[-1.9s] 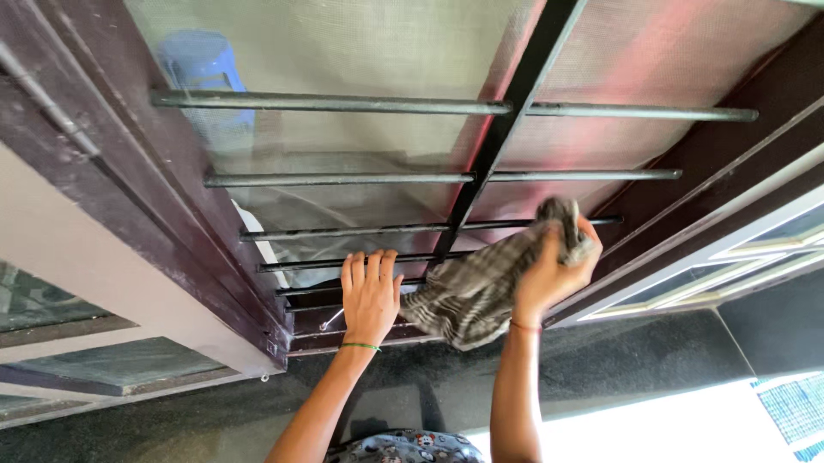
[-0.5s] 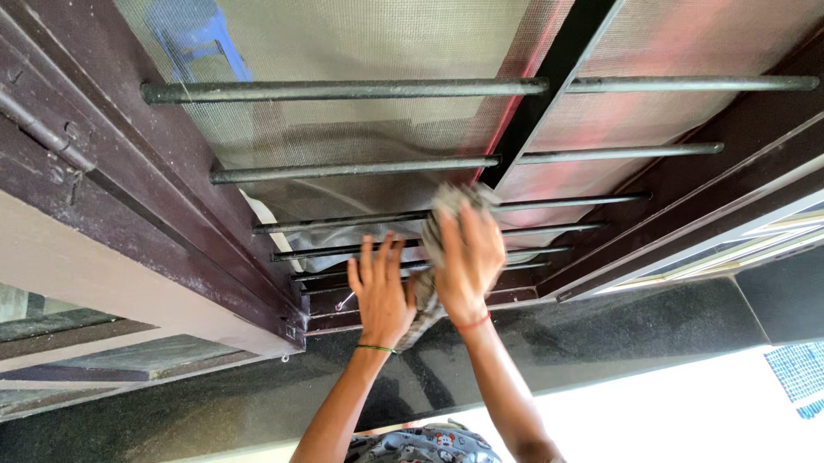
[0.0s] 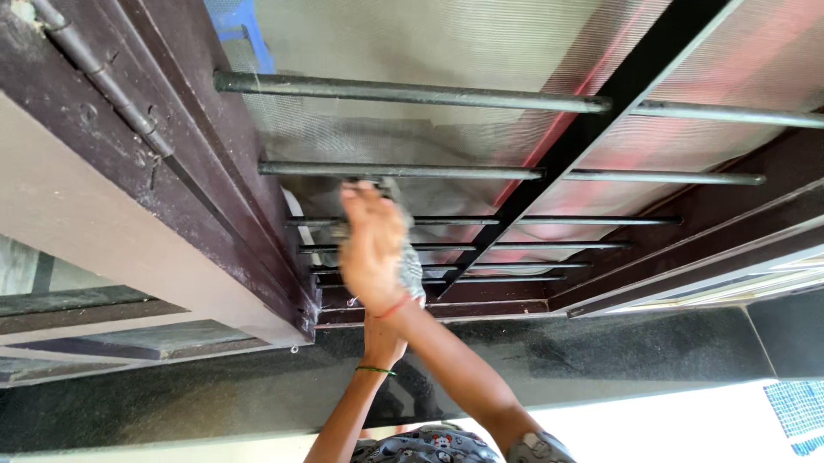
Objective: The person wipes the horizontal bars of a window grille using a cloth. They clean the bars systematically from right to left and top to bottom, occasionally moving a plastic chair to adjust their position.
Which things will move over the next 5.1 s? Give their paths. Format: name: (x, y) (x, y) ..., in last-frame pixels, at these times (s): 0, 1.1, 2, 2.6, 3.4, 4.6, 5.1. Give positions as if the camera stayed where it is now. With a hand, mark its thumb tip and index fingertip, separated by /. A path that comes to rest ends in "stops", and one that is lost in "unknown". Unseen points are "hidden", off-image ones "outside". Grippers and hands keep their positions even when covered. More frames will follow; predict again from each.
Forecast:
grey checked cloth: (393, 238) (373, 218) (414, 232) (321, 230) (318, 230) (417, 238) (456, 200)
left hand: (419, 307)/(408, 298) (380, 228)/(335, 203) (456, 250)/(458, 226) (304, 280)/(301, 260) (359, 296)/(306, 292) (409, 314)/(395, 281) (408, 309)/(394, 276)
right hand: (354, 233)/(350, 193) (433, 260)/(444, 254) (472, 259)/(474, 229) (303, 248)/(309, 208) (304, 246)/(298, 209) (415, 248)/(410, 216) (430, 205)/(456, 165)

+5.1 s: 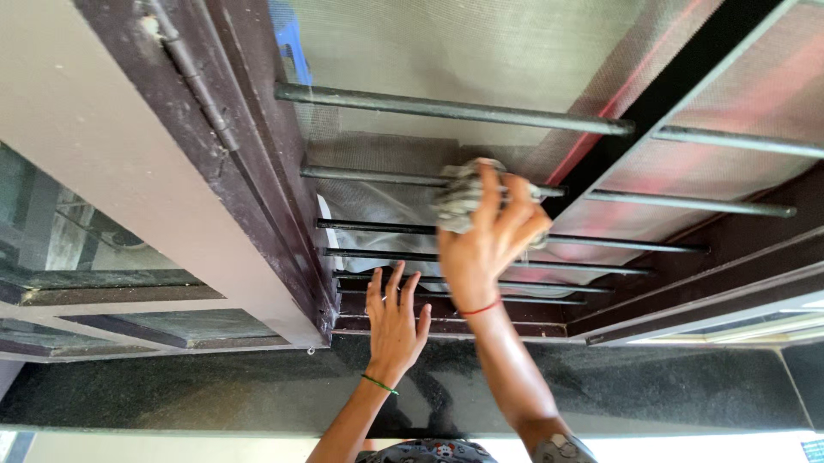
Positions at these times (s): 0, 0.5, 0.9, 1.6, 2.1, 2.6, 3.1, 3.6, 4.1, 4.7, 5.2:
grey checked cloth: (479, 199) (448, 190) (478, 193) (516, 198) (664, 223) (723, 228) (653, 244) (623, 225) (597, 225) (694, 253) (707, 263)
left hand: (425, 308)/(413, 274) (428, 308)/(416, 275) (421, 296)/(406, 265) (421, 295)/(403, 268) (472, 273)/(466, 242) (502, 260)/(480, 228) (500, 271)/(483, 237) (500, 271)/(485, 242) (500, 271)/(486, 242) (505, 268)/(479, 240) (507, 266)/(479, 240)
right hand: (452, 203)/(481, 164) (418, 185)/(427, 171) (455, 176)/(482, 167) (515, 199)/(531, 178) (659, 200)/(720, 200) (733, 213)/(739, 193) (682, 210)/(685, 199) (630, 215)/(626, 207) (619, 205)/(620, 194) (717, 229)/(747, 212) (734, 226)/(745, 216)

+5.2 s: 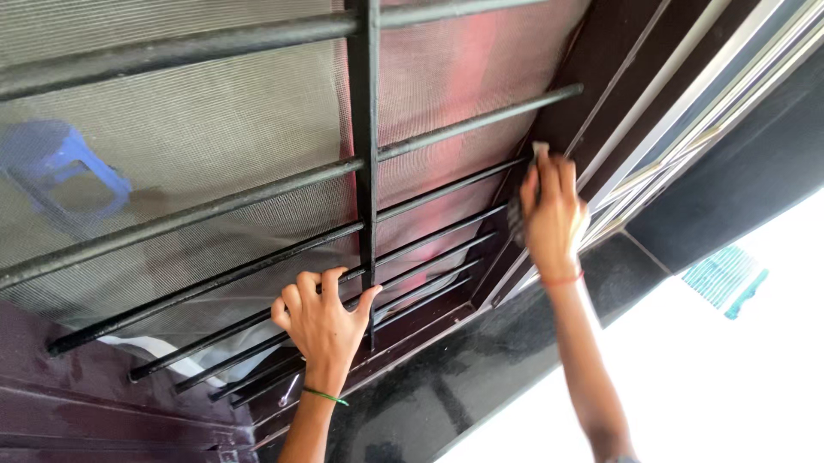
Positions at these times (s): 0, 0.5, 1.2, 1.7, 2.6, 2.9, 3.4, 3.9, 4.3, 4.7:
grey checked cloth: (528, 206) (524, 214) (560, 228) outside (523, 263) (498, 302) (350, 389) (394, 385) (427, 381) (396, 391)
left hand: (378, 285)/(339, 275) (378, 281)/(338, 274) (486, 270)/(466, 235) (490, 263)/(472, 244) (483, 257)/(474, 248) (484, 264)/(476, 244) (489, 273)/(486, 247) (441, 351)/(439, 331) (387, 386)/(384, 384) (376, 407)/(369, 402)
right hand: (530, 167)/(535, 154) (519, 197)/(533, 179) (540, 220)/(551, 211) (652, 55)/outside (506, 269)/(517, 251) (488, 308)/(492, 292) (360, 410)/(362, 393) (398, 386)/(389, 354) (428, 359)/(434, 356) (383, 381)/(380, 375)

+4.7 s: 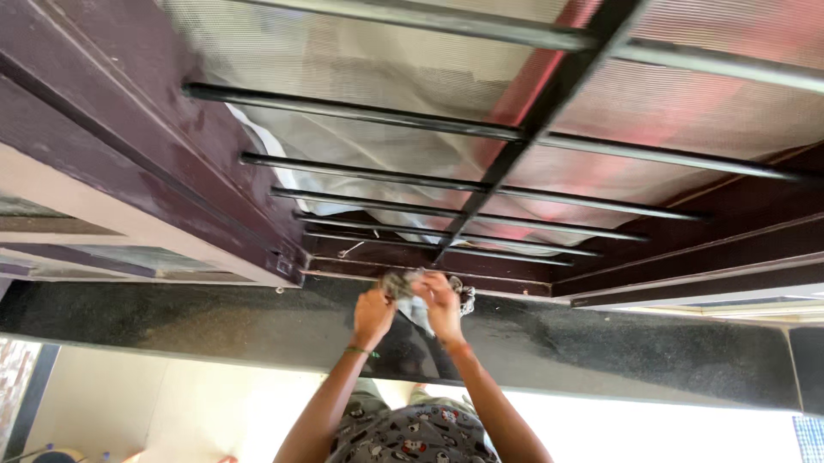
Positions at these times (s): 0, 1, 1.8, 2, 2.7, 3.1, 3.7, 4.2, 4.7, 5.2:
grey checked cloth: (422, 298) (405, 293) (360, 277) (360, 281) (354, 281) (361, 283) (365, 285) (406, 295) (542, 302) (518, 301)
left hand: (396, 300)/(393, 291) (349, 252)/(347, 248) (363, 275)/(369, 255) (383, 274)/(365, 236) (388, 269)/(387, 240) (393, 265)/(393, 235) (391, 270)/(395, 240) (426, 291)/(432, 264) (434, 310)/(444, 290) (434, 300)/(432, 267)
right hand: (419, 284)/(418, 277) (372, 265)/(406, 248) (342, 270)/(353, 254) (319, 269)/(339, 236) (318, 277)/(327, 249) (325, 278)/(331, 254) (330, 272)/(335, 254) (399, 287)/(402, 267) (556, 299)/(553, 272) (479, 267)/(488, 258)

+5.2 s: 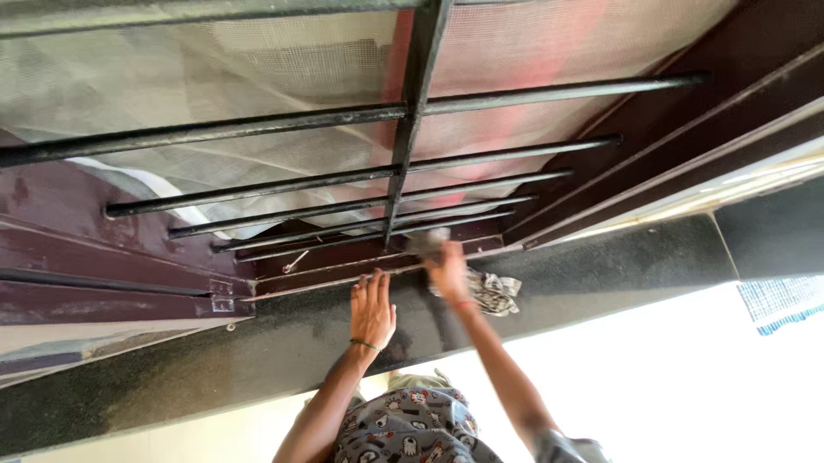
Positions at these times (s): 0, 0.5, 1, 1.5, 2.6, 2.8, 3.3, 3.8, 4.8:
grey checked cloth: (474, 280) (463, 277) (437, 273) (444, 285) (493, 255) (477, 266) (497, 260) (497, 266) (474, 268)
left hand: (394, 305)/(383, 274) (380, 292)/(371, 258) (379, 290)/(368, 258) (384, 293)/(376, 259) (390, 286)/(386, 258) (413, 293)/(416, 271) (403, 292)/(408, 268) (400, 296)/(405, 271) (409, 297)/(412, 273)
right hand: (429, 260)/(436, 249) (443, 239)/(447, 231) (383, 246)/(382, 238) (445, 257)/(439, 241) (505, 235)/(511, 216) (491, 214)/(500, 186) (517, 238)/(519, 212) (479, 239)/(490, 215) (467, 216)/(471, 203)

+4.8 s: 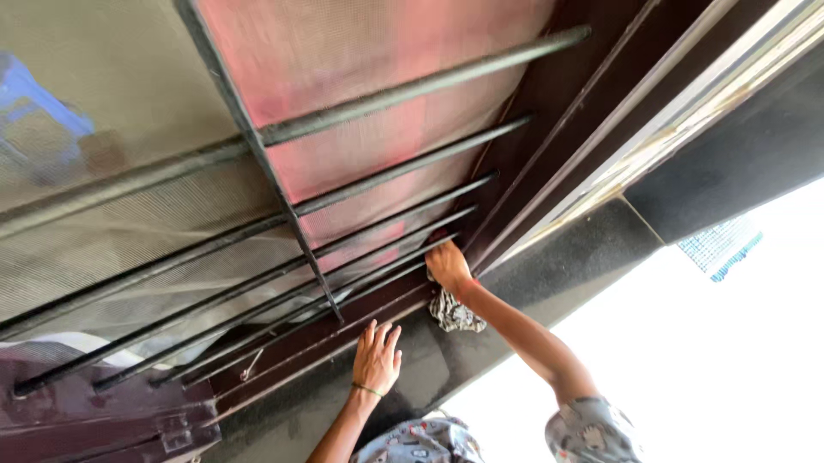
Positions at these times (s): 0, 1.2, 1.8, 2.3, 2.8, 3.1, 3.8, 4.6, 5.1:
grey checked cloth: (453, 306) (434, 329) (453, 333) (441, 318) (469, 334) (418, 354) (369, 416) (342, 435) hidden
left hand: (400, 351)/(397, 327) (363, 344)/(353, 311) (367, 355)/(355, 320) (373, 372)/(359, 333) (371, 366)/(355, 337) (365, 390)/(343, 358) outside outside outside
right hand: (433, 260)/(434, 247) (381, 327)/(380, 313) (464, 312)/(468, 299) (406, 317)/(397, 304) (456, 302)/(464, 298) (405, 331)/(410, 315) (335, 432)/(332, 394) outside outside

